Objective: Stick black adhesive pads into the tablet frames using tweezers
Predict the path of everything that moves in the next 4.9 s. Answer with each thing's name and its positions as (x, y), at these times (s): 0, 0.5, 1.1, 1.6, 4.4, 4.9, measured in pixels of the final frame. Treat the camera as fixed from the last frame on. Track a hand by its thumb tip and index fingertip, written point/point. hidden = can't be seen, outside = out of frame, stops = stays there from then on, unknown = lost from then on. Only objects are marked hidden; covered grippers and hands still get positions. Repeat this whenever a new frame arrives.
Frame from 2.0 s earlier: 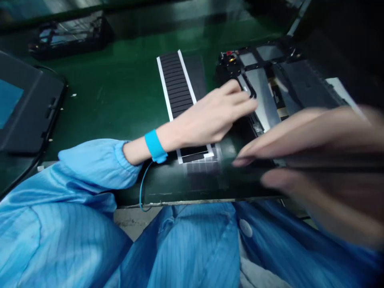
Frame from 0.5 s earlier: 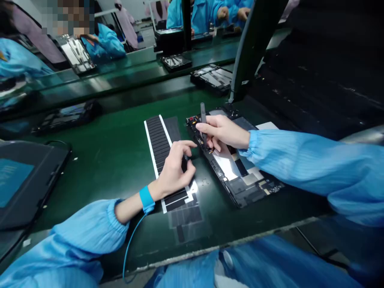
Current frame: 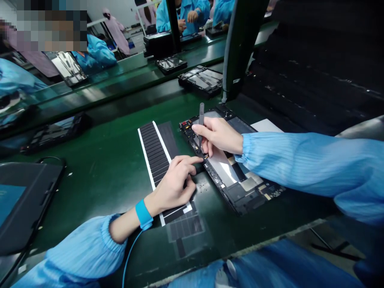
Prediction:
black tweezers: (201, 125) (199, 124) (200, 125) (256, 124) hidden (192, 193)
black open tablet frame: (230, 160) (230, 160) (230, 160) (233, 160) (80, 133) (80, 133)
left hand: (188, 178)/(196, 179) (189, 178)/(201, 173) (199, 187)/(204, 181) (206, 152)/(196, 173) (181, 209)/(176, 194) (184, 206)/(177, 190)
right hand: (192, 128)/(200, 133) (190, 128)/(197, 131) (189, 123)/(198, 129) (244, 125)/(258, 135) unknown

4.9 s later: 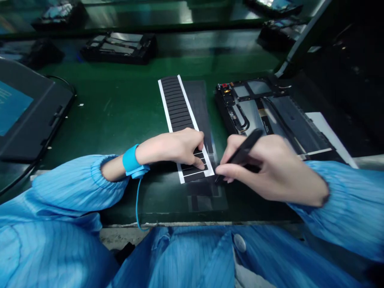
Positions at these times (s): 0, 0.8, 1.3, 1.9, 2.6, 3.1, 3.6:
black tweezers: (240, 154) (301, 98) (294, 189) (234, 187) (259, 86) (255, 85) (256, 83)
left hand: (204, 168)/(199, 153) (211, 143)/(234, 135) (217, 144)/(236, 146) (193, 182)/(196, 166) (227, 135)/(227, 129) (224, 146)/(230, 140) (221, 144)/(235, 143)
right hand: (220, 163)/(230, 163) (255, 110)/(272, 119) (250, 184)/(250, 177) (204, 199)/(207, 195) (243, 84)/(245, 100) (241, 81)/(245, 96) (242, 80)/(245, 96)

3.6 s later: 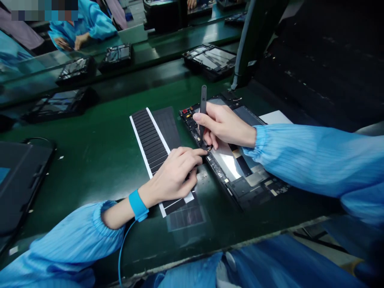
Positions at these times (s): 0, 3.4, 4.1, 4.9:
black tweezers: (203, 112) (316, 129) (234, 175) (199, 197)
black open tablet frame: (210, 59) (248, 140) (223, 146) (223, 146)
left hand: (192, 169)/(202, 167) (243, 183)/(214, 181) (181, 193)/(174, 181) (181, 198)/(178, 179)
right hand: (189, 114)/(199, 122) (296, 140)/(296, 150) (220, 194)/(218, 189) (185, 213)/(188, 208)

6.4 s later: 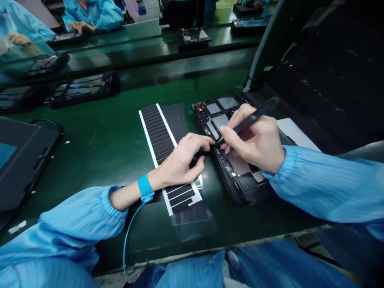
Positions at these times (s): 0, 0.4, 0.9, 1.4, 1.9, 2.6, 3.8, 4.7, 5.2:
black tweezers: (247, 122) (260, 133) (191, 143) (191, 143) (211, 115) (217, 108) (218, 105) (277, 99) (280, 81)
black open tablet frame: (243, 146) (243, 146) (243, 146) (243, 146) (243, 146) (243, 146) (243, 146) (228, 116) (151, 75)
left hand: (201, 159)/(210, 155) (194, 161)/(200, 154) (174, 168)/(169, 165) (182, 166)/(174, 161) (180, 167)/(174, 162) (198, 160)/(200, 157) (206, 174)/(215, 169) (188, 73)/(177, 86) (157, 83)/(155, 87)
right hand: (219, 133)/(231, 138) (217, 151)/(223, 150) (179, 158)/(183, 159) (175, 158)/(185, 156) (189, 129)/(199, 133) (204, 111)/(210, 119) (205, 107)/(214, 114) (270, 81)/(272, 96) (258, 91)/(258, 99)

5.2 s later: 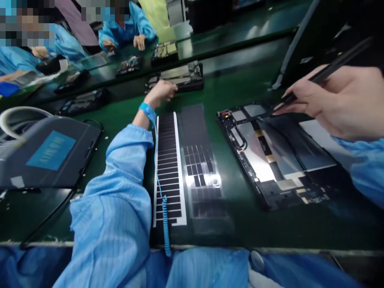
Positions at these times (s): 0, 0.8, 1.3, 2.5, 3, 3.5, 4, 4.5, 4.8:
black tweezers: (321, 75) (216, 205) (218, 219) (277, 132) (314, 129) (282, 126) (226, 145) (229, 138) (252, 121)
black open tablet frame: (176, 78) (136, 90) stops
left hand: (180, 86)/(178, 89) (194, 205)/(192, 183) (198, 201)/(194, 180) (223, 160)/(227, 155) unknown
right hand: (291, 88)/(291, 97) (199, 220)/(204, 218) (201, 230)/(206, 227) (248, 137)/(260, 146) (268, 130)/(279, 141) (254, 127)/(265, 133) (209, 155)/(215, 157) (212, 144)/(222, 145) (236, 120)/(245, 128)

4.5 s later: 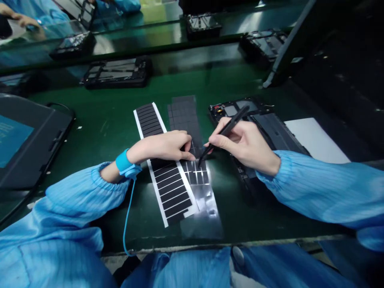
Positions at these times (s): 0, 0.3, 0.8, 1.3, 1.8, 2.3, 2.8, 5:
black tweezers: (225, 132) (247, 115) (237, 112) (238, 112) (242, 107) (240, 109) hidden (295, 111)
black open tablet frame: (258, 144) (258, 144) (258, 144) (258, 144) (258, 144) (258, 144) (266, 153) (137, 71)
left hand: (196, 159)/(184, 154) (212, 138)/(204, 141) (220, 159)/(218, 158) (220, 159)/(219, 163) (219, 157)/(220, 161) (218, 168)/(223, 169) (231, 129)/(214, 143) unknown
right hand: (207, 138)/(216, 140) (231, 114)/(239, 123) (225, 112)/(231, 121) (224, 112)/(233, 120) (231, 109)/(233, 114) (232, 108)/(236, 115) (278, 101)/(287, 119) (285, 104)/(284, 118)

